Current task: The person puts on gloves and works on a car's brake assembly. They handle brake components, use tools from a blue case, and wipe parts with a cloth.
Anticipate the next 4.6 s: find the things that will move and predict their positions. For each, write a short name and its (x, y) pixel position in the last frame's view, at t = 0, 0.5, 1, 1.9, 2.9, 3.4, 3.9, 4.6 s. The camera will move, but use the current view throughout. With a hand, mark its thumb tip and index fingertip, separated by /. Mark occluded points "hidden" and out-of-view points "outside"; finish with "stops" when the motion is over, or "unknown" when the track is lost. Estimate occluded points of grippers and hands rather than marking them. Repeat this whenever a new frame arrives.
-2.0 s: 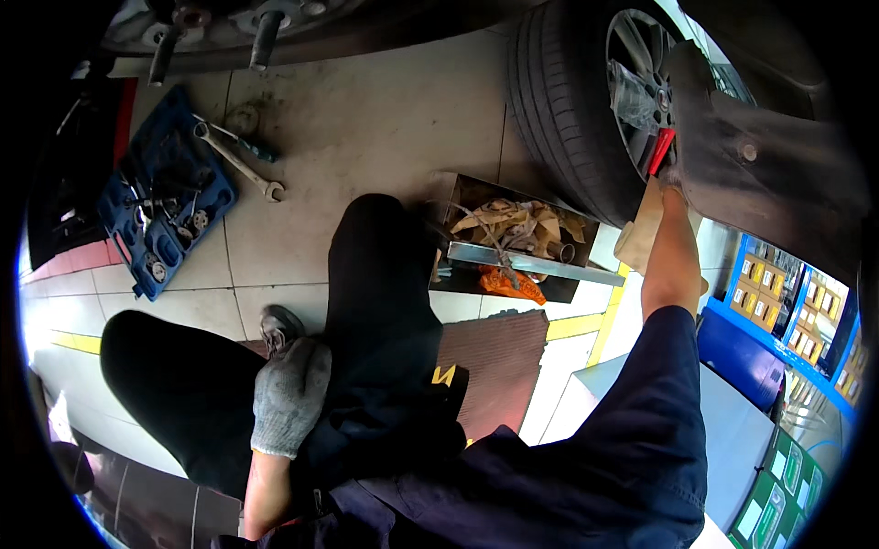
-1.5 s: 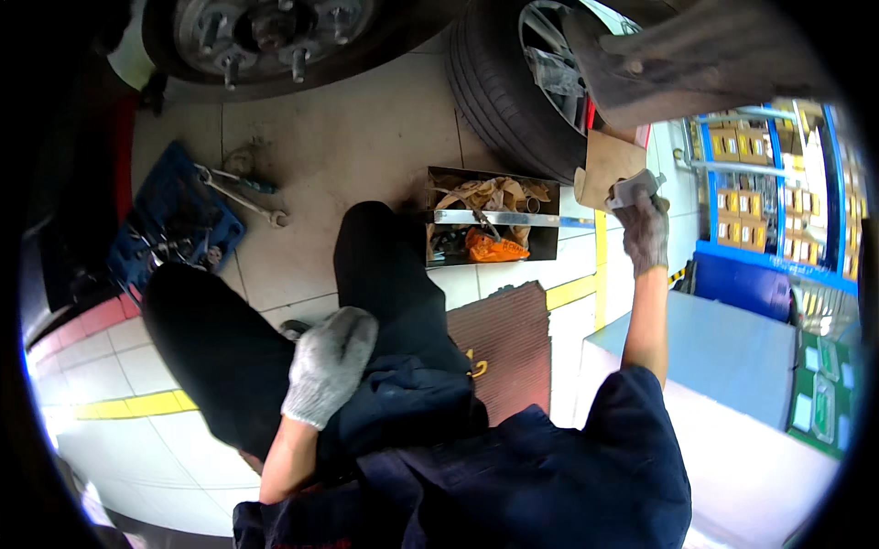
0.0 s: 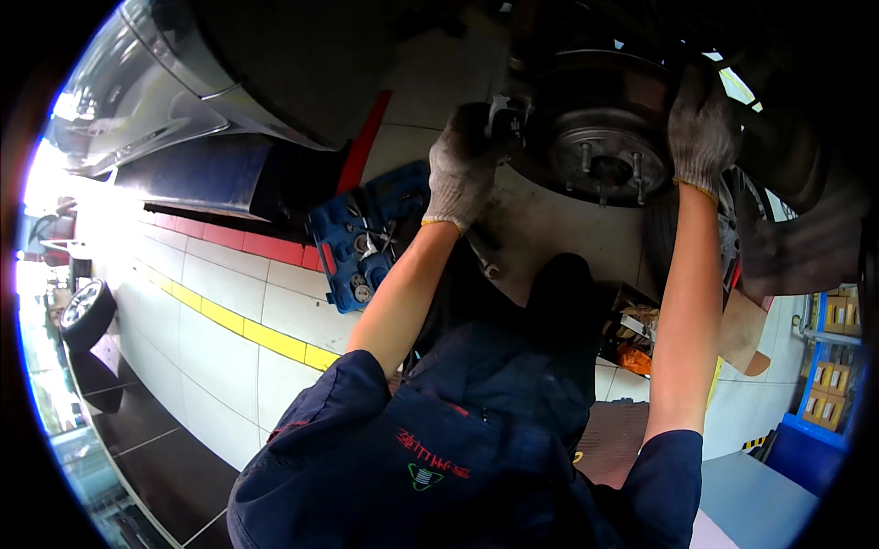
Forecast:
dark brake pad with printed backing: (508, 118) (502, 120) (505, 125) (478, 116) (465, 131) (499, 123) (511, 126) (529, 131)
gray brake pad: hidden hidden hidden hidden hidden (725, 372) (514, 163) (486, 64)
left hand: (509, 138)/(493, 114) (498, 127)/(485, 95) (500, 132)/(486, 98) (484, 116)/(476, 119) (469, 126)/(452, 107) (508, 131)/(480, 97) (514, 216)/(498, 123) (487, 84)/(483, 62)
right hand: (688, 63)/(698, 65) (687, 67)/(695, 68) (693, 68)/(698, 69) (730, 310)/(729, 300) (748, 278)/(749, 283) (738, 376)/(735, 367) (518, 205)/(528, 124) outside

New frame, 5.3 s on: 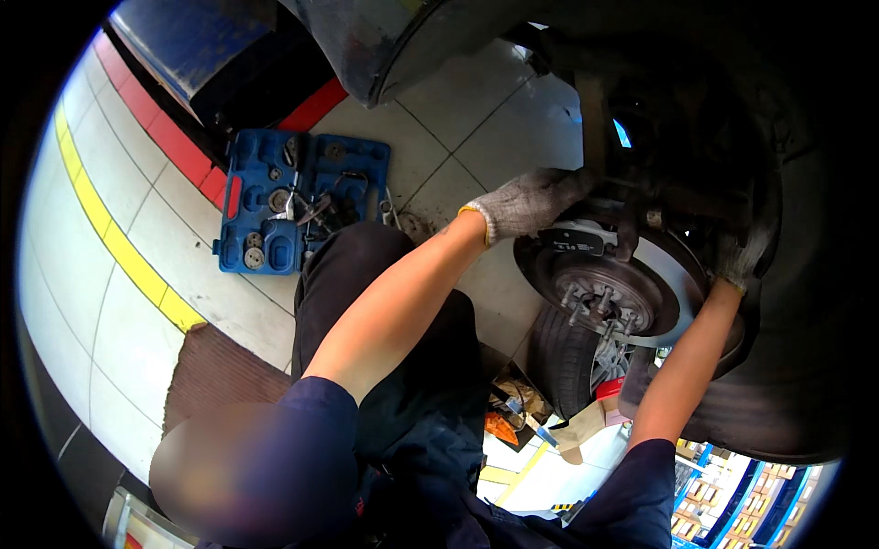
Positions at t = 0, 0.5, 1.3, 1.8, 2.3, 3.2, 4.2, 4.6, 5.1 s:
dark brake pad with printed backing: (574, 242) (592, 242) (574, 235) (568, 239) stops
gray brake pad: (592, 185) (598, 209) hidden hidden hidden hidden hidden hidden hidden
metal brake caliper: hidden hidden (652, 156) (639, 114) (590, 113) (564, 128) (545, 173) (562, 175) (580, 182)
left hand: (581, 205)/(583, 190) (583, 258)/(587, 196) (570, 246)/(578, 176) (610, 131)/(596, 94) (589, 144)/(582, 97) (561, 172)/(569, 99) (529, 206)/(547, 132) (565, 234)/(552, 149) (571, 221)/(561, 149)
right hand: (731, 183)/(758, 161) (721, 181)/(741, 158) (699, 149)/(713, 118) (682, 157)/(697, 98) (646, 168)/(652, 132) (613, 149)/(603, 129) (612, 156)/(600, 138) (612, 151)/(604, 129) (618, 159)/(607, 123)

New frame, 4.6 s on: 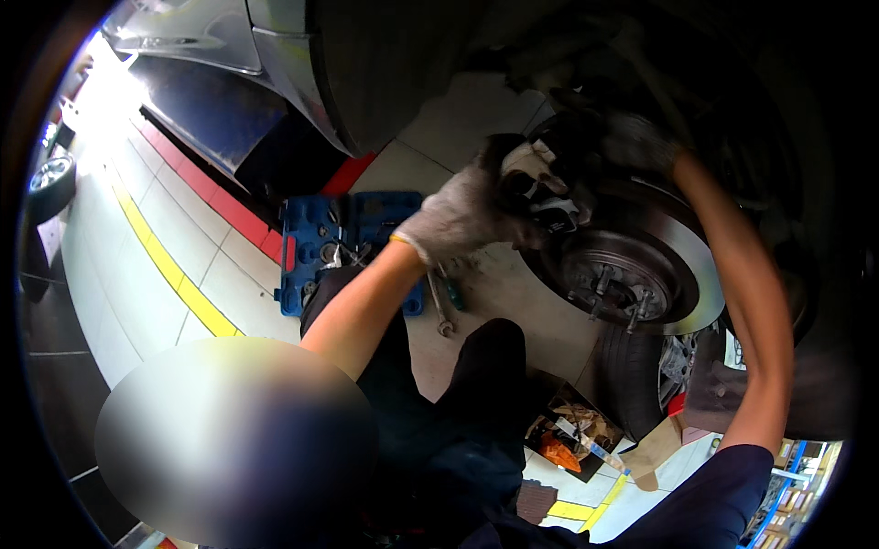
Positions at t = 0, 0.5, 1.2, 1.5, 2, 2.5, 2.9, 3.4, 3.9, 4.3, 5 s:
metal brake caliper: (538, 173) (546, 171) (542, 196) (551, 205) (543, 201) (544, 199) (549, 204) (535, 213) stops
left hand: (546, 223)/(522, 152) (546, 209)/(527, 149) (530, 227)/(523, 184) (452, 135)/(456, 131) (532, 154)/(561, 168) (557, 202)/(578, 185) (560, 240)/(586, 216) (357, 238)/(363, 223) (286, 339)/(266, 339) (286, 342)/(264, 342) (283, 334)/(264, 333)
right hand: (593, 139)/(583, 122) (598, 143)/(577, 114) (607, 162)/(576, 134) (627, 166)/(595, 145) (615, 168)/(587, 149) (617, 149)/(590, 136) (632, 144)/(613, 134) (659, 155)/(644, 141) (680, 150)/(673, 138) (687, 150)/(683, 137) unknown

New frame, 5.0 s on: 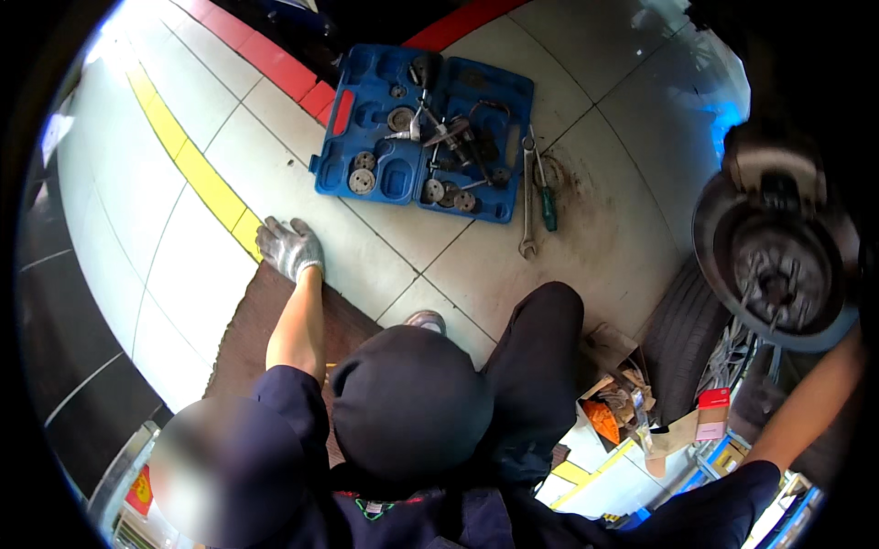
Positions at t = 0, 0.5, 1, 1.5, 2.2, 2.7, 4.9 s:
left hand: (296, 222)/(269, 219) (260, 187)/(255, 186) (465, 158)/(466, 138) (477, 121)/(477, 116) (454, 108)/(464, 98) (463, 104)/(488, 108) (516, 351)/(518, 336)

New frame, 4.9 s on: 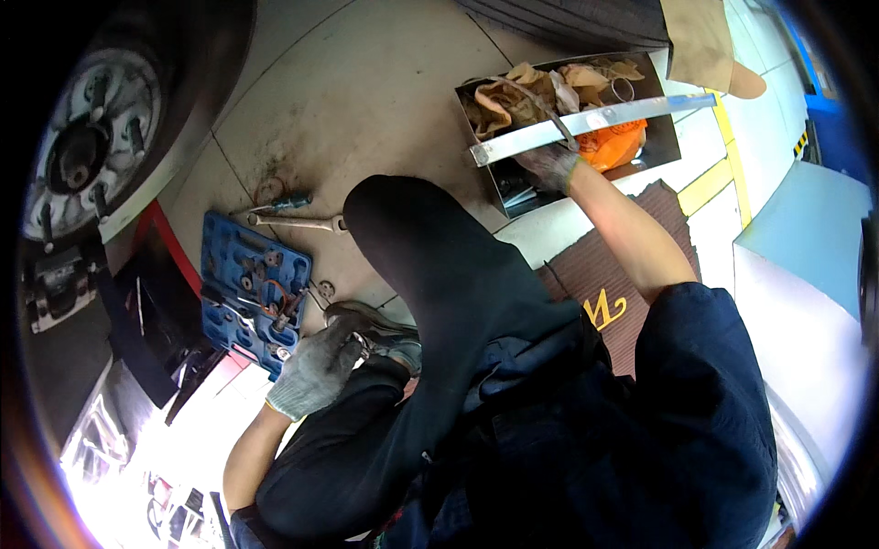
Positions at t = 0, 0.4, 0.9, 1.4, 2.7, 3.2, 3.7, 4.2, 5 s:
open metal toolbox with handle: (570, 133) (567, 132) (549, 139) (549, 139) (558, 121) (464, 118) (461, 95) (378, 137) (378, 137)
crumpled brown paper: (515, 100) (491, 103) (619, 145) (616, 151) (521, 130) (363, 160) stops
orange plastic bag: (611, 143) (611, 143) (643, 136) (686, 129) (464, 224) stops
silver caliper guide pin: (361, 343) (370, 346) hidden hidden hidden hidden hidden hidden (292, 335)
left hand: (357, 347)/(358, 323) (366, 345)/(368, 324) (352, 340)/(356, 319) (346, 345)/(353, 322) (408, 384)/(414, 364) (385, 382)/(392, 368) (224, 314)/(212, 305) (230, 318)/(224, 309) (301, 349)/(307, 329)
right hand: (518, 162)/(487, 145) (493, 167)/(492, 167) (653, 115)/(657, 109) (671, 180)/(662, 144) (550, 176)/(554, 146) (434, 162)/(443, 142) (494, 174)/(491, 138) (292, 284)/(274, 240) (292, 341)/(276, 334)

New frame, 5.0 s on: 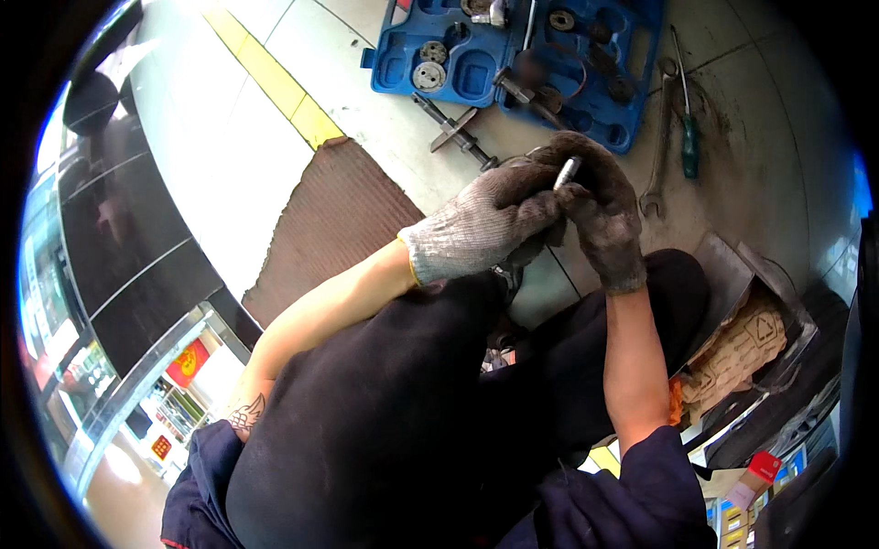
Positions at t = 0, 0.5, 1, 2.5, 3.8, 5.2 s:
silver caliper guide pin: (566, 174) (545, 181) (537, 171) (525, 194) (523, 173) (517, 191)
left hand: (553, 202)/(555, 180) (541, 209)/(544, 187) (524, 191)/(538, 175) (520, 220)/(519, 204) (516, 202)/(509, 178) (517, 203)/(509, 193)
right hand: (566, 185)/(561, 134) (553, 168)/(539, 165) (542, 175)/(531, 153) (530, 176)/(531, 157) (508, 191)/(522, 158) (525, 173)/(525, 172)

